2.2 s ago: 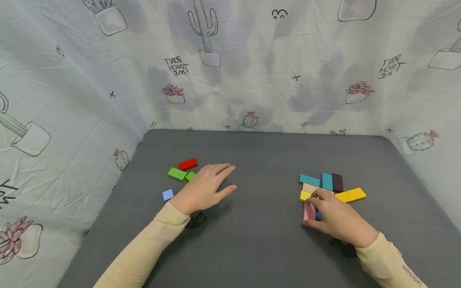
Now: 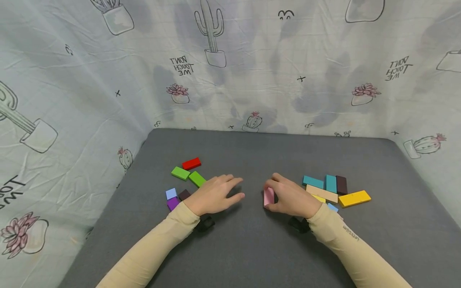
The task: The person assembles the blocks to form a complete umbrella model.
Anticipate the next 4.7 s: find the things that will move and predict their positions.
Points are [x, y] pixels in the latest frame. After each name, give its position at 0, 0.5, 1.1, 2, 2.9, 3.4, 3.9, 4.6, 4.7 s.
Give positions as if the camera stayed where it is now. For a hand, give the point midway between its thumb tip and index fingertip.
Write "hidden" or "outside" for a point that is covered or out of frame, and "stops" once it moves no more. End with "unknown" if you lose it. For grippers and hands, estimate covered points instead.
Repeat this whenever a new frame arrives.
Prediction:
pink block: [269, 198] [258, 193] [254, 191] [254, 191] [252, 194] [252, 196] stops
left hand: [241, 190] [242, 193] [242, 193] [245, 196] [248, 197] [248, 200] [248, 202] stops
right hand: [263, 201] [252, 197] [249, 195] [251, 194] [249, 198] stops

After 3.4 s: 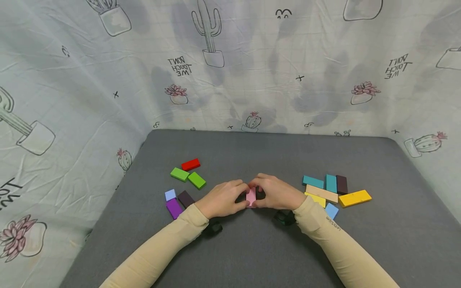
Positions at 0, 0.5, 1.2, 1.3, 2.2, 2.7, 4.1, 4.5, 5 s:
pink block: [251, 197] [251, 199] [251, 200] [251, 200] [251, 204] [252, 212] [252, 221] stops
left hand: [247, 200] [247, 202] [248, 204] [248, 204] [248, 207] [248, 215] [249, 224] stops
right hand: [248, 199] [248, 200] [249, 200] [249, 200] [250, 204] [251, 211] [288, 174] [303, 173] [305, 177]

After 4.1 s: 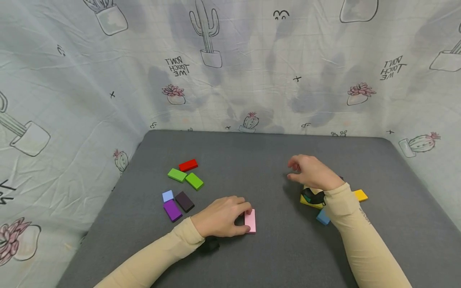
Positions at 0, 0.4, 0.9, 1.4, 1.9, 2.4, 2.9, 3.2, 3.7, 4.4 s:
teal block: [310, 182] [310, 182] [305, 180] [304, 180] [304, 179] [295, 173] [268, 185] [263, 193] [263, 198] [258, 197]
right hand: [286, 174] [300, 173] [302, 177] [301, 179] [299, 179] [288, 167] [263, 178] [258, 185] [258, 191] [256, 194]

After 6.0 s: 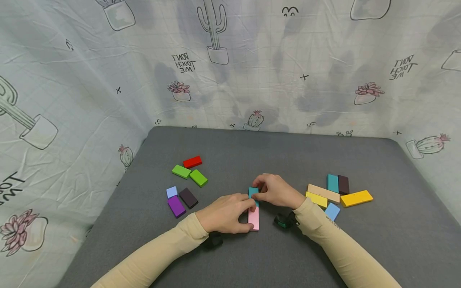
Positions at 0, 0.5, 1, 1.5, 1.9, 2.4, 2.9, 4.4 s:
right hand: [251, 195] [251, 195] [252, 195] [252, 194] [252, 194] [253, 193] [280, 184] [326, 181]

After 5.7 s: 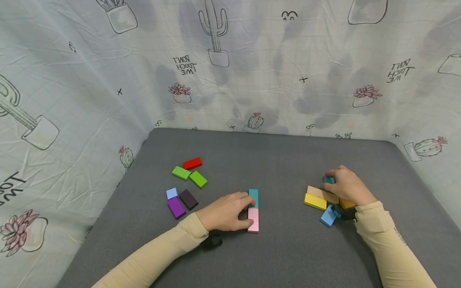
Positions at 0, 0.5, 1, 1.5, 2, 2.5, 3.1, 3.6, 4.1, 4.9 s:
teal block: [329, 182] [328, 181] [328, 179] [308, 168] [269, 171] [256, 176] [255, 179] stops
right hand: [324, 182] [324, 181] [323, 180] [302, 167] [264, 170] [252, 176] [251, 178] stops

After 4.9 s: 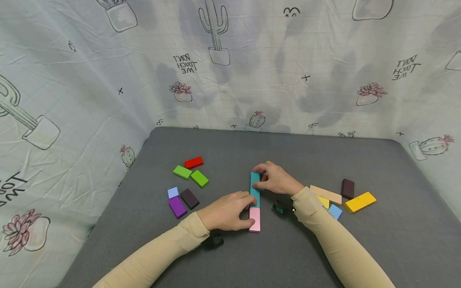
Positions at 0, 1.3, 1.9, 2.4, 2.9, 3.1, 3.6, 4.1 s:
left hand: [253, 216] [253, 216] [250, 197] [252, 191] stops
right hand: [251, 180] [251, 181] [251, 180] [251, 180] [262, 178] [281, 180] [325, 197] [328, 200]

